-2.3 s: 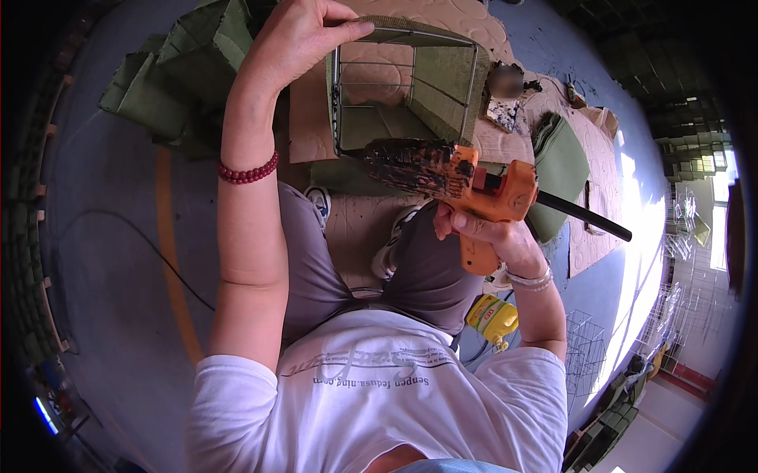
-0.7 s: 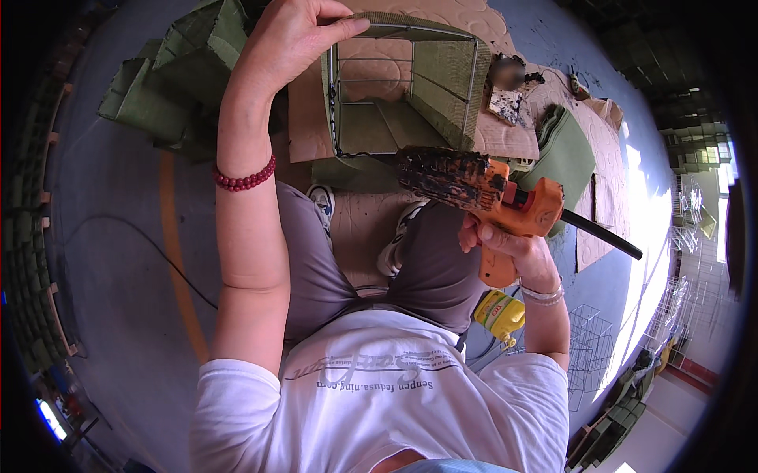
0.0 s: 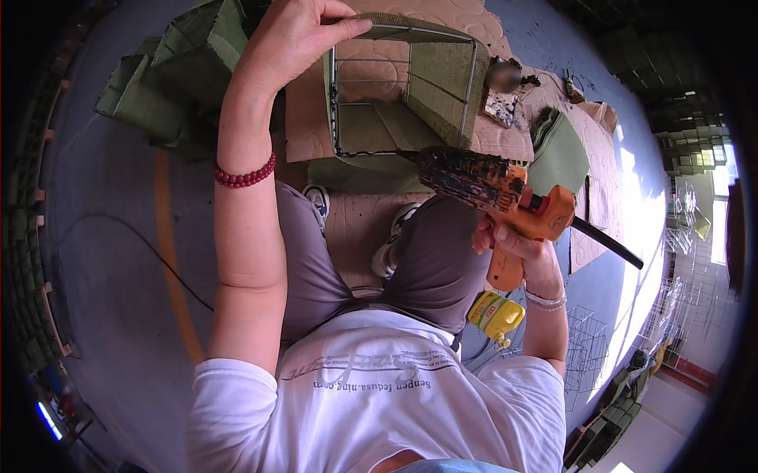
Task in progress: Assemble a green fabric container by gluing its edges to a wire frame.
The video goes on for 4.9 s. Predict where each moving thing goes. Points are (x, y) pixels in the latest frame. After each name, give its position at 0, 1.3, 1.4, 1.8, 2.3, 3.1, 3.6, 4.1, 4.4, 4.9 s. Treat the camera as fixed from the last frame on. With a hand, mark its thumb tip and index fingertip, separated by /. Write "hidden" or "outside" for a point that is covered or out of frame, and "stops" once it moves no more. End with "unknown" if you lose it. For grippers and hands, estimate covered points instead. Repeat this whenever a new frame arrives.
orange hot glue gun: (503, 195) (513, 184) (512, 184) (517, 200) (526, 203) (541, 210) (544, 211) (551, 214) (553, 214) (549, 209)
left hand: (360, 23)/(327, 39) (360, 23)/(319, 35) (360, 23)/(318, 35) (359, 22)/(322, 35) (360, 22)/(325, 34) (362, 22)/(326, 31) (362, 23)/(324, 30) (367, 24)/(330, 30) (367, 23)/(335, 27) (365, 24)/(340, 26)
right hand: (492, 230)/(487, 210) (499, 218)/(498, 211) (499, 218)/(498, 211) (502, 233)/(500, 213) (508, 237)/(505, 214) (523, 238)/(523, 225) (524, 241)/(523, 227) stops

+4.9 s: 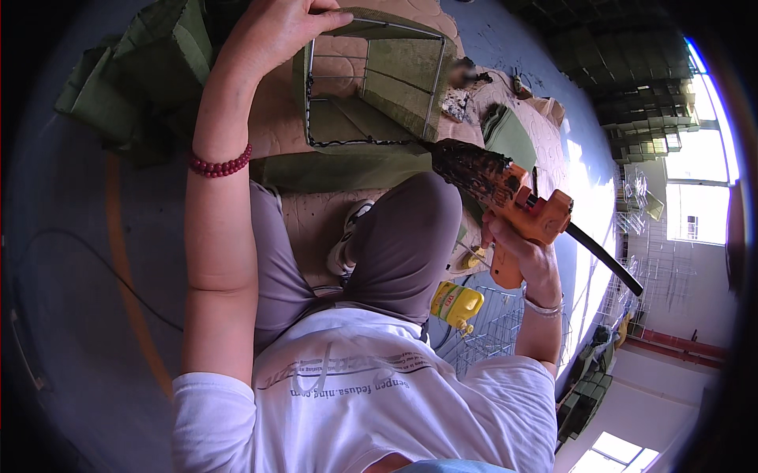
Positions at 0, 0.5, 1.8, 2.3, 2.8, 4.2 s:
orange hot glue gun: (509, 192) (512, 187) (517, 179) (522, 168) (525, 161) (528, 150)
right hand: (490, 225)/(489, 212) (492, 220)/(492, 209) (498, 213)/(497, 201) (502, 202)/(502, 189) (505, 194)/(505, 181) (504, 183)/(505, 175)

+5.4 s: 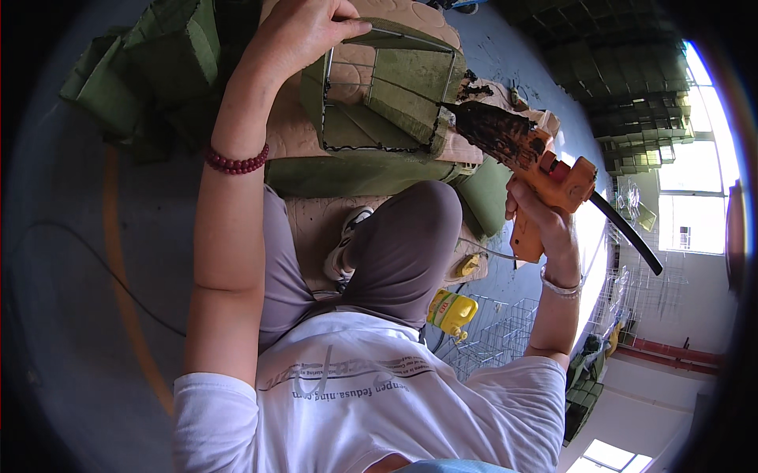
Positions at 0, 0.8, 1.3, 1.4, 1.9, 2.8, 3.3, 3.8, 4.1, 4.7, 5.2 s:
orange hot glue gun: (533, 154) (535, 153) (538, 145) (538, 144) (533, 156) (528, 166) (533, 166) (541, 165) (532, 169) (477, 121) (476, 113)
right hand: (511, 188)/(510, 183) (512, 184)/(510, 174) (515, 175)/(513, 168) (516, 173)/(513, 166) (511, 186)/(510, 178) (506, 198)/(505, 189) (510, 199)/(508, 187) (541, 181)/(514, 167) (516, 190)/(490, 169) (428, 148)/(415, 144) (432, 143)/(419, 135)

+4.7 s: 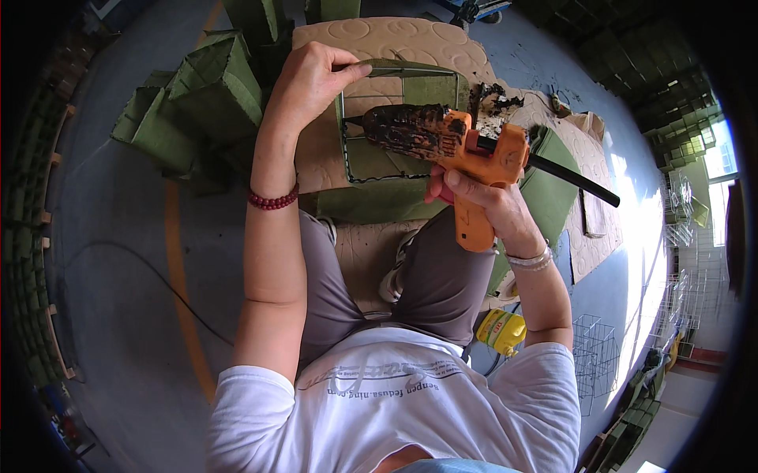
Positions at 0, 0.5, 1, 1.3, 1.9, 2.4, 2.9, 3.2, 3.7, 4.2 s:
green fabric container with wire frame: (400, 123) (399, 123) (399, 123) (403, 123) (403, 119) (400, 117) (402, 120) (404, 114) (407, 113) (355, 93)
orange hot glue gun: (456, 144) (456, 137) (459, 131) (473, 129) (539, 159) (491, 137) (486, 128) (495, 133) stops
left hand: (365, 72)/(354, 68) (368, 68)/(352, 67) (366, 70)/(353, 65) (369, 70)/(355, 65) (360, 63)/(347, 66) (352, 67)/(333, 78) (355, 69)/(339, 76) (353, 62)/(340, 66) (341, 50)/(332, 48) (288, 20)/(287, 24)
right hand: (443, 172)/(434, 169) (445, 167)/(437, 160) (444, 163)/(437, 156) (458, 158)/(447, 151) (540, 164)/(524, 156) (490, 130)/(473, 131) (488, 123)/(471, 139) (483, 165)/(480, 175) (481, 241)/(473, 252) (469, 336)/(467, 331)

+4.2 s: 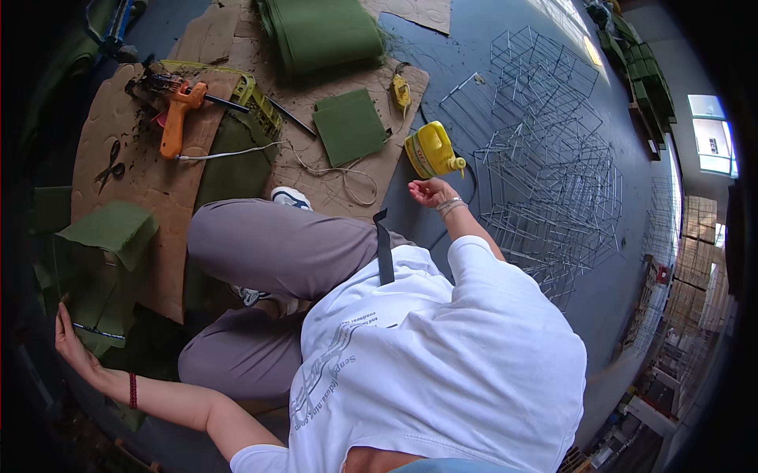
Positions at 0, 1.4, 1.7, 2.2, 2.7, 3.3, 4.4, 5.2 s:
green fabric container with wire frame: (104, 272) (89, 250) (79, 273) (79, 273) (79, 273) (89, 259) (84, 265) (76, 287)
left hand: (61, 296)/(65, 288) (62, 244)/(69, 243) (36, 271)/(37, 270) (67, 264)/(36, 240) (75, 332)/(63, 320) (82, 314)/(83, 284) (110, 257)/(106, 264) (104, 264)/(100, 270)
right hand: (432, 181)/(425, 181) (479, 142)/(478, 147) (333, 96)/(326, 98) (119, 255)/(103, 252) (103, 113)/(94, 129) (119, 236)/(109, 206) (62, 213)/(61, 222) (123, 235)/(107, 249)

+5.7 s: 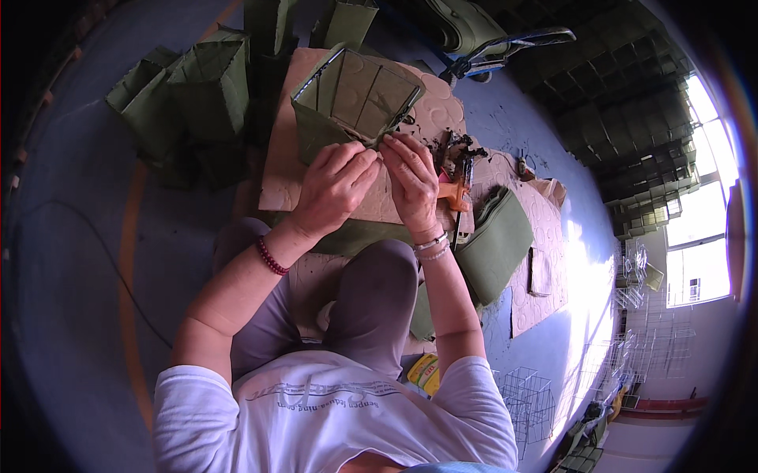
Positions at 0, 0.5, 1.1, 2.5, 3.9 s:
left hand: (367, 179)/(377, 161) (367, 158)/(378, 141) (373, 141)/(374, 134) (363, 149)/(361, 140) (379, 152)/(374, 138)
right hand: (388, 164)/(383, 144) (390, 156)/(384, 139) (390, 149)/(388, 144) (385, 157)/(380, 147) (417, 135)/(410, 116)

